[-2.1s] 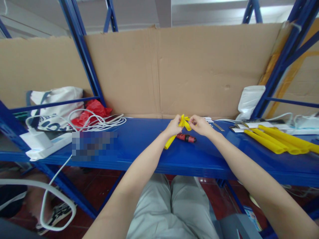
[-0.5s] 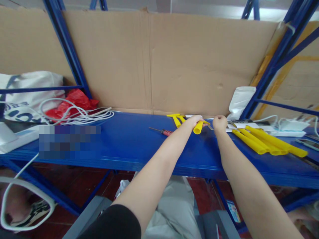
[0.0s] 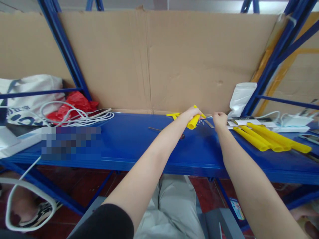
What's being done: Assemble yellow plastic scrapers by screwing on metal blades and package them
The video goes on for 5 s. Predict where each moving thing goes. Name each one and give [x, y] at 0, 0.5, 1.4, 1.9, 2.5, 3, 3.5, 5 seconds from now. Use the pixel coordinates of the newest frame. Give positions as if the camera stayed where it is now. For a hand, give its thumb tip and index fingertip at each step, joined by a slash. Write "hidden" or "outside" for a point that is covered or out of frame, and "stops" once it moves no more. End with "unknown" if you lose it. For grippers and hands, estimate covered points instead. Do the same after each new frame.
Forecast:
yellow plastic scraper handle: [194, 119] [186, 116] [171, 117] [167, 119] [167, 121] [167, 117] [169, 118] [170, 118]
thin metal blade: [209, 117] [204, 114] [209, 123] [209, 123] hidden hidden [209, 124] [209, 124]
small yellow clamp plate: [201, 114] [200, 114] [192, 124] [192, 124] [193, 124] [193, 123] [193, 122] [190, 122]
left hand: [200, 115]/[202, 112] [195, 116]/[202, 116] [180, 118]/[190, 117] [177, 121]/[187, 120] [177, 121]/[189, 119] [165, 120]/[173, 113] [166, 123]/[174, 117] [166, 124]/[175, 117]
right hand: [214, 113]/[210, 114] [202, 114]/[201, 118] [211, 122]/[216, 123] [210, 124]/[214, 125] [191, 116]/[185, 112] [194, 121]/[196, 117] [191, 122]/[194, 123] [190, 124]/[191, 123]

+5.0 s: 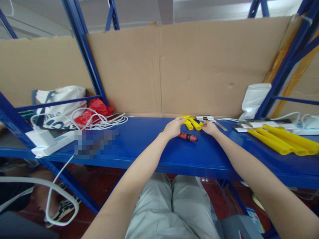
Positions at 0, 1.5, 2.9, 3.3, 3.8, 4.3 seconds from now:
yellow plastic scraper handle: [181, 121] [198, 117] [191, 123] stops
left hand: [178, 126]/[186, 120] [192, 132]/[197, 125] [189, 129]/[185, 126] stops
right hand: [201, 127]/[202, 125] [206, 111]/[206, 109] [194, 128]/[189, 125] [192, 127]/[187, 125] [193, 127]/[188, 125] [192, 129]/[190, 124]

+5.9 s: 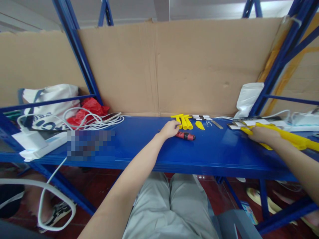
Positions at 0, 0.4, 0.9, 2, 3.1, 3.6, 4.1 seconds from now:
yellow plastic scraper with blade: [257, 137] [257, 132] [233, 119] [189, 125] [159, 118] [158, 119] [161, 120]
black and white packaging card: [237, 127] [234, 121] [220, 107] [182, 113] [178, 117] [178, 117] [176, 122]
left hand: [178, 127]/[182, 126] [177, 127]/[182, 125] [179, 123]/[180, 114] [185, 118]/[186, 116] [166, 112]/[167, 110] [170, 113]/[164, 110] [171, 113]/[174, 113]
right hand: [248, 133]/[251, 135] [245, 126]/[246, 128] [227, 116]/[228, 113] [183, 122]/[186, 112] [187, 113]/[192, 120] [187, 115]/[191, 121] [186, 119]/[189, 123]

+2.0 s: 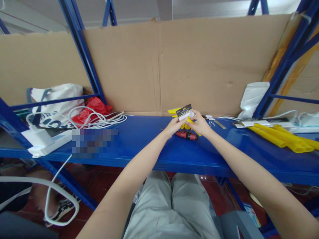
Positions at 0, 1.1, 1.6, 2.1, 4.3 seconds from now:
yellow plastic scraper with blade: [192, 124] [162, 117] [161, 119] [163, 119] [167, 125]
black and white packaging card: [185, 113] [181, 116] [180, 116] [178, 121] hidden
left hand: [187, 118]/[189, 115] [168, 112]/[169, 109] [172, 113]/[166, 110] [173, 113]/[176, 113] [169, 120]/[169, 116]
right hand: [185, 122]/[188, 111] [189, 113]/[194, 120] [189, 115]/[193, 121] [188, 119]/[191, 123] unknown

